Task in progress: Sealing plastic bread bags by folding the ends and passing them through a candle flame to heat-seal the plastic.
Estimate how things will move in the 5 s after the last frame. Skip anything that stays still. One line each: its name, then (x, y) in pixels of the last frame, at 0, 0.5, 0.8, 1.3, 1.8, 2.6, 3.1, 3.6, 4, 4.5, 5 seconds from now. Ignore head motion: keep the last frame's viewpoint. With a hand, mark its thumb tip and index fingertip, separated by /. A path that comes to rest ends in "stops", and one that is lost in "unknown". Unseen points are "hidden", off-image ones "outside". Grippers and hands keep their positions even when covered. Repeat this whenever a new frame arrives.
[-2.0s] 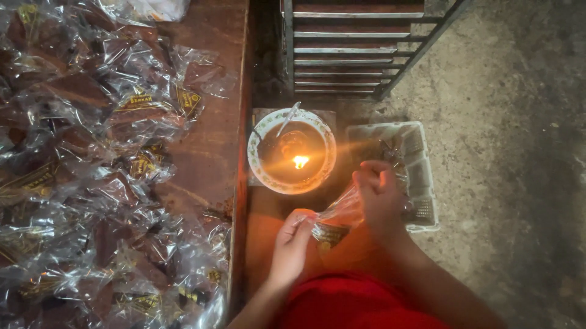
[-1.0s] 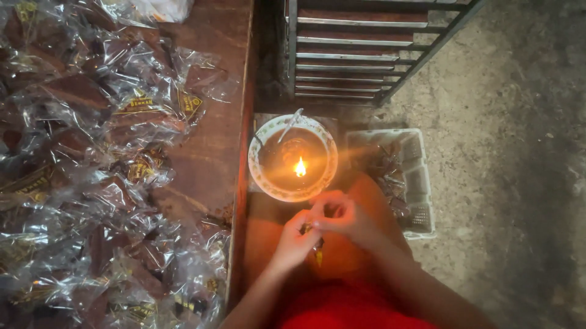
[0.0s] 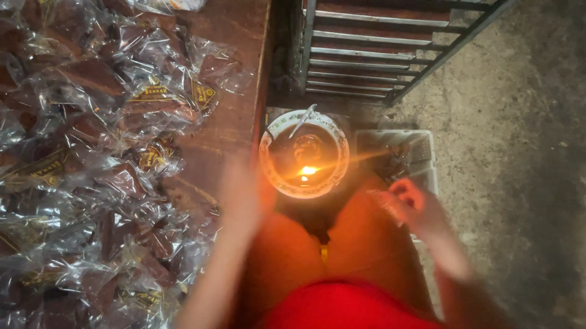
bread in clear plastic bag: (154, 104) (166, 132) (317, 221) (344, 226) (336, 210) (327, 224) (316, 211) (401, 190) hidden hidden hidden
bread in clear plastic bag: hidden hidden (176, 106) (176, 106) (176, 106) (176, 106) (176, 106) (176, 106) (195, 136) (311, 227) (346, 226)
left hand: (265, 160)/(263, 158) (151, 128)/(153, 123) (306, 198)/(312, 179) (328, 232)/(332, 221) (322, 225)/(320, 206) (328, 227)/(335, 226) (321, 214)/(305, 195) (237, 156)/(227, 137) (217, 151)/(200, 142) (293, 207)/(288, 194) (329, 234)/(327, 230)
right hand: (382, 192)/(388, 197) (400, 192)/(401, 177) (315, 243)/(320, 210) (367, 192)/(375, 182) (353, 215)/(345, 200) (325, 206)/(327, 207) (322, 216)/(325, 198) (390, 211)/(402, 190) (378, 199)/(379, 192) (317, 250)/(322, 238) (375, 183)/(388, 186)

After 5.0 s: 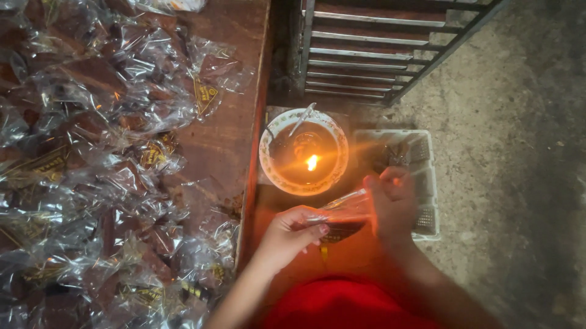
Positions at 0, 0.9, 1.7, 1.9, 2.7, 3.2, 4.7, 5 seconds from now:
bread in clear plastic bag: (342, 219) (322, 221) (323, 219) (321, 215) hidden hidden hidden hidden
bread in clear plastic bag: (201, 249) (201, 249) (201, 249) (201, 249) (199, 247) (262, 216) (324, 216) (324, 211)
left hand: (326, 228)/(324, 224) (323, 218)/(325, 208) (321, 229)/(318, 202) (320, 231)/(317, 197) (210, 218)/(207, 197) (262, 225)/(265, 209) (324, 229)/(323, 206) (331, 222)/(333, 213)
right hand: (371, 178)/(384, 181) (328, 219)/(325, 199) (317, 208)/(319, 197) (321, 214)/(321, 196) (381, 191)/(389, 181) (342, 221)/(335, 219) (332, 212)/(336, 198) (325, 197)/(324, 191)

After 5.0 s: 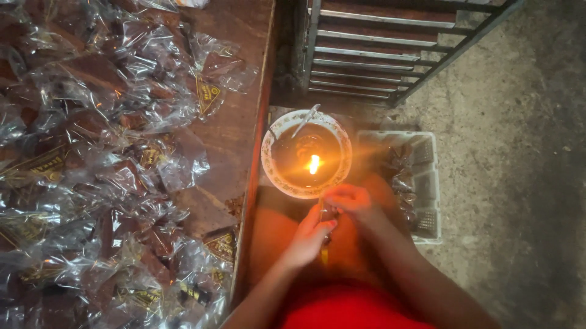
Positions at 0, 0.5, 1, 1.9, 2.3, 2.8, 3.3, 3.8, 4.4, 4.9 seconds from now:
bread in clear plastic bag: (327, 215) (320, 194) (327, 220) hidden hidden hidden hidden hidden hidden hidden
bread in clear plastic bag: (221, 245) (221, 245) (221, 245) (215, 258) (285, 228) (331, 259) (327, 246) (321, 219) (317, 218) (370, 217)
left hand: (334, 225)/(336, 217) (325, 208)/(326, 209) (330, 235)/(324, 202) (211, 269)/(221, 250) (288, 245)/(272, 215) (313, 261)/(310, 267) (334, 255)/(331, 220) (333, 227)/(326, 224) (318, 232)/(312, 191) (303, 229)/(303, 193)
right hand: (328, 200)/(327, 194) (318, 180)/(333, 173) (323, 206)/(327, 191) (400, 196)/(399, 186) (327, 264)/(332, 195) (337, 265)/(337, 217) (330, 240)/(332, 251) (313, 205)/(312, 211) (324, 217)/(323, 206) (369, 224)/(371, 200)

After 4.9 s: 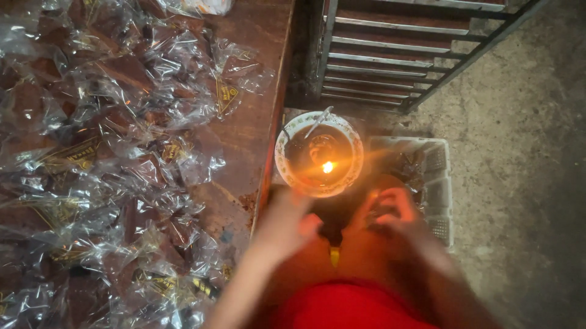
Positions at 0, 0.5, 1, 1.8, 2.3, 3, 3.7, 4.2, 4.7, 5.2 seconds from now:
bread in clear plastic bag: hidden hidden hidden hidden (249, 194) (353, 230) (332, 235) (337, 226) (335, 204) (324, 217)
left hand: (315, 221)/(316, 186) (218, 200)/(201, 173) (174, 275)/(150, 265) (235, 186)/(203, 164) (243, 186)/(242, 190) (344, 237)/(338, 215) (311, 214)/(317, 203) (342, 235)/(344, 218) (341, 217)/(344, 215) (325, 211)/(312, 188)
right hand: (379, 219)/(382, 197) (441, 198)/(452, 182) (428, 195)/(435, 179) (414, 206)/(421, 191) (405, 205)/(400, 197) (351, 227)/(360, 204) (365, 231)/(358, 236) (356, 223)/(372, 238) (333, 186)/(333, 196) (335, 224)/(338, 226)

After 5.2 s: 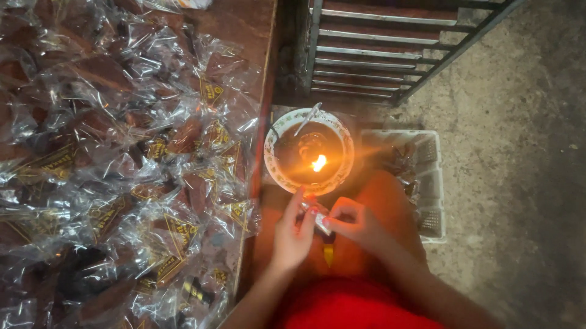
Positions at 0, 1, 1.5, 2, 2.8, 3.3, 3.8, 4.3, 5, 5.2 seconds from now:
bread in clear plastic bag: hidden (319, 243) (349, 239) (333, 206) (324, 226) (334, 204) (336, 221) hidden hidden hidden
bread in clear plastic bag: (235, 214) (235, 214) (235, 214) (235, 214) (235, 214) (235, 214) (235, 214) (237, 221) (312, 219) (309, 216)
left hand: (316, 212)/(303, 189) (309, 256)/(307, 212) (324, 240)/(324, 246) (296, 210)/(303, 206) (313, 205)/(317, 204) (332, 229)/(344, 228) (322, 227)/(329, 220) (227, 239)/(221, 223) (316, 232)/(325, 212) (317, 231)/(315, 204)
right hand: (327, 224)/(330, 226) (331, 278)/(330, 203) (373, 209)/(380, 188) (379, 201)/(375, 222) (319, 222)/(320, 224) (326, 184)/(326, 191) (348, 214)/(360, 222) (442, 192)/(439, 208) (317, 272)/(309, 258) (322, 257)/(312, 250)

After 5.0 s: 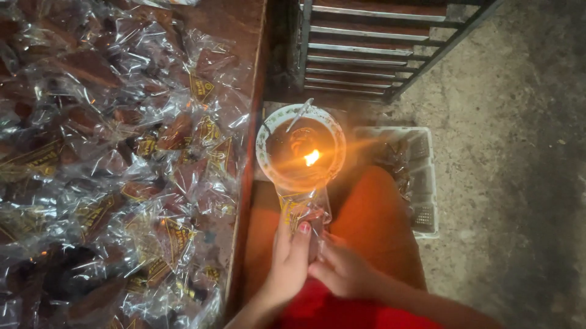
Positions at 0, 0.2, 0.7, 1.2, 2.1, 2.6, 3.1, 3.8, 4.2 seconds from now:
bread in clear plastic bag: (300, 212) (297, 209) (309, 211) (336, 233) (328, 211) (319, 205) (310, 211) hidden hidden
bread in clear plastic bag: (189, 176) (189, 176) (189, 176) (189, 176) (189, 176) (189, 176) (189, 176) (190, 173) (322, 238)
left hand: (304, 224)/(313, 205) (305, 223)/(304, 197) (332, 229)/(318, 207) (323, 229)/(330, 226) (321, 219)/(321, 207) (325, 210)/(329, 211) (308, 218)/(300, 194) (196, 178)/(196, 181) (329, 236)/(319, 220)
right hand: (307, 265)/(299, 251) (312, 250)/(302, 244) (324, 218)/(311, 205) (340, 207)/(348, 208) (343, 194)/(342, 203) (316, 196)/(318, 196) (317, 210)/(330, 215) (394, 193)/(391, 203) (339, 221)/(345, 185)

